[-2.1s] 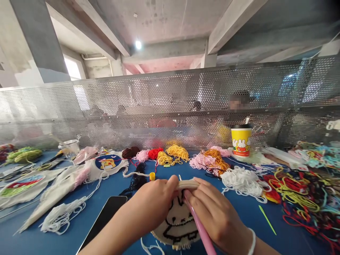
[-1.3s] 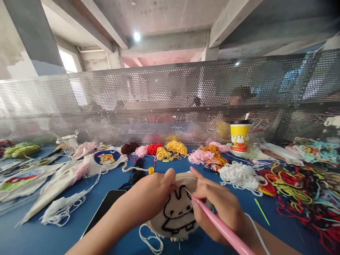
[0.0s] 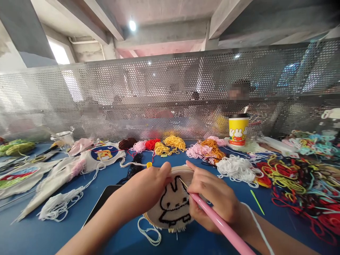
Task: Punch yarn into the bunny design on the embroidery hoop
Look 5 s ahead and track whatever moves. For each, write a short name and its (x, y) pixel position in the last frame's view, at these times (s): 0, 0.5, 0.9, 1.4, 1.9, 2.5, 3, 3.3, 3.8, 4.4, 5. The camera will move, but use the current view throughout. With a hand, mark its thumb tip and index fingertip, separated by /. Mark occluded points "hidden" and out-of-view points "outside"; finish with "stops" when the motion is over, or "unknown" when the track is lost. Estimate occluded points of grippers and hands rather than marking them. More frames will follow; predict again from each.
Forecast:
embroidery hoop with bunny design: (172, 199) (173, 199) (174, 203) (173, 201) (174, 199) (174, 199) (177, 200) (181, 200) (185, 205) (197, 202) (196, 232)
pink punch needle: (220, 223) (218, 224) (212, 226) (226, 220) (238, 214) (232, 215) (230, 227) (216, 238) (216, 240) (240, 232) (238, 250)
left hand: (169, 179)/(167, 180) (167, 179)/(166, 183) (160, 186)/(170, 187) (162, 182)/(168, 183) (164, 181)/(166, 183) (161, 181)/(167, 182) (158, 188)/(170, 189) (163, 190)/(179, 192) (171, 185)/(194, 174) (171, 215)/(175, 205) (167, 241)/(163, 218)
right hand: (197, 196)/(191, 201) (195, 195)/(189, 202) (191, 189)/(180, 189) (195, 192)/(190, 195) (196, 192)/(202, 197) (198, 194)/(195, 197) (197, 200)/(196, 211) (200, 204)/(200, 221) (197, 190)/(194, 204) (223, 202)/(213, 201) (224, 221)/(216, 216)

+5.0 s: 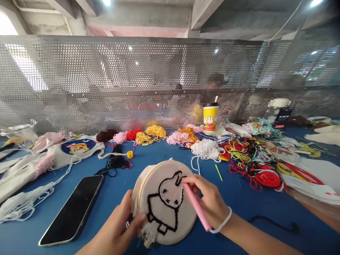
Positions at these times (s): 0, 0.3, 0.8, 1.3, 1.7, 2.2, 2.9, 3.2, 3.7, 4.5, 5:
pink punch needle: (196, 205) (201, 195) (222, 184) (224, 181) (214, 218) (228, 188) (225, 186) (224, 197) (218, 202) (222, 185) (229, 181)
left hand: (141, 213)/(139, 197) (148, 222)/(150, 201) (142, 215)/(145, 204) (144, 213)/(146, 202) (144, 211)/(146, 201) (144, 210)/(147, 196) (143, 211)/(147, 198) (143, 212)/(146, 197) (144, 216)/(147, 200) (144, 214)/(147, 200) (144, 214)/(146, 212)
right hand: (188, 188)/(182, 185) (189, 184)/(185, 184) (197, 184)/(196, 184) (197, 181)/(197, 181) (192, 193)/(190, 196) (201, 181)/(201, 185) (199, 182)/(198, 186) (194, 189)/(195, 188) (192, 191)/(192, 194) (200, 184)/(199, 189) (208, 177)/(209, 187)

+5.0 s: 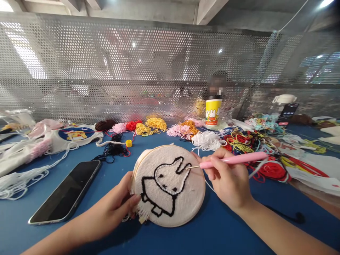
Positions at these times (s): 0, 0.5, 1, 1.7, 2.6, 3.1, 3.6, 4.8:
embroidery hoop with bunny design: (169, 186) (169, 186) (169, 185) (168, 186) (169, 187) (169, 186) (169, 186) (177, 199)
pink punch needle: (233, 160) (235, 161) (230, 166) (224, 191) (227, 183) (239, 167) (229, 179) (209, 182)
left hand: (140, 194)/(142, 193) (140, 194)/(141, 196) (138, 197)/(144, 184) (137, 203)/(146, 180) (138, 201)/(141, 195) (139, 199)/(141, 197) (138, 199)/(145, 181) (156, 254)/(167, 197)
right hand: (209, 157)/(210, 168) (211, 158)/(219, 170) (204, 163)/(206, 171) (193, 177)/(194, 180) (196, 180)/(194, 178) (211, 166)/(213, 172) (198, 176)/(200, 177) (185, 180)/(186, 181)

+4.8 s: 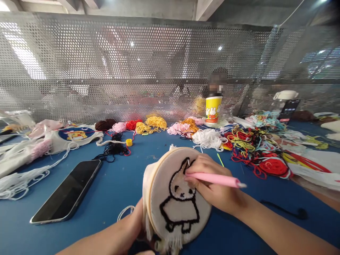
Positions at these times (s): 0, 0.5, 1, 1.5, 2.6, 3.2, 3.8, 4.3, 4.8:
embroidery hoop with bunny design: (178, 196) (175, 207) (175, 204) (175, 203) (170, 199) (160, 198) (125, 181) (138, 176) (131, 189)
pink punch needle: (211, 178) (204, 199) (235, 178) (232, 177) (209, 197) (185, 208) (148, 178) (161, 185) (161, 168)
left hand: (158, 252)/(169, 195) (144, 201)/(150, 179) (142, 198)/(147, 184) (142, 197)/(147, 181) (140, 199)/(138, 173) (132, 203)/(137, 192) (99, 166)/(109, 158) (112, 179)/(121, 175) (106, 175)/(114, 174)
right hand: (187, 177)/(188, 178) (179, 192)/(183, 193) (200, 176)/(203, 182) (199, 177)/(203, 182) (182, 187)/(178, 190) (169, 186)/(162, 186) (133, 169)/(138, 170) (152, 169)/(145, 171) (142, 179)/(142, 179)

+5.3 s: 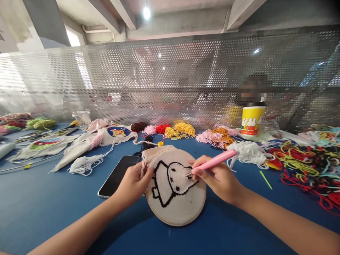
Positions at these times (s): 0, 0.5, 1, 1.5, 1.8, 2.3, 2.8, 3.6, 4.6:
embroidery hoop with bunny design: (176, 186) (177, 186) (176, 187) (176, 186) (176, 187) (176, 187) (176, 186) (176, 188) (193, 190)
pink punch needle: (214, 161) (216, 162) (222, 168) (227, 175) (226, 176) (227, 179) (222, 184) (207, 204) (210, 183)
left hand: (156, 169)/(156, 175) (156, 168)/(156, 174) (156, 169)/(156, 174) (156, 168)/(154, 175) (155, 169)/(154, 175) (156, 169)/(158, 170) (156, 172)/(156, 179) (156, 174)/(162, 165) (170, 185)/(172, 170)
right hand: (195, 169)/(194, 177) (197, 169)/(196, 173) (199, 172)/(199, 175) (204, 178)/(201, 181) (204, 177)/(201, 181) (204, 177)/(200, 180) (197, 179)/(194, 182) (192, 185)/(193, 191) (200, 175)/(197, 179)

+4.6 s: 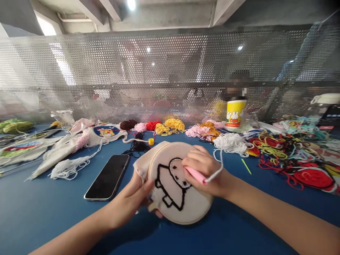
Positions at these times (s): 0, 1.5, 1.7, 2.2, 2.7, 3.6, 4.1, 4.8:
embroidery hoop with bunny design: (180, 183) (194, 193) stops
pink punch needle: (195, 174) (239, 180) (248, 179) (244, 182) (225, 202) (251, 194) (266, 196) (230, 198)
left hand: (157, 180)/(160, 165) (173, 200)/(165, 168) (174, 200)/(164, 168) (172, 200)/(164, 168) (172, 202)/(165, 168) stops
right hand: (187, 168)/(184, 172) (207, 179)/(200, 174) (210, 178)/(205, 173) (209, 178)/(203, 174) (199, 183)/(195, 183) (211, 181)/(209, 179) (218, 181)/(219, 179) (200, 180)/(199, 183)

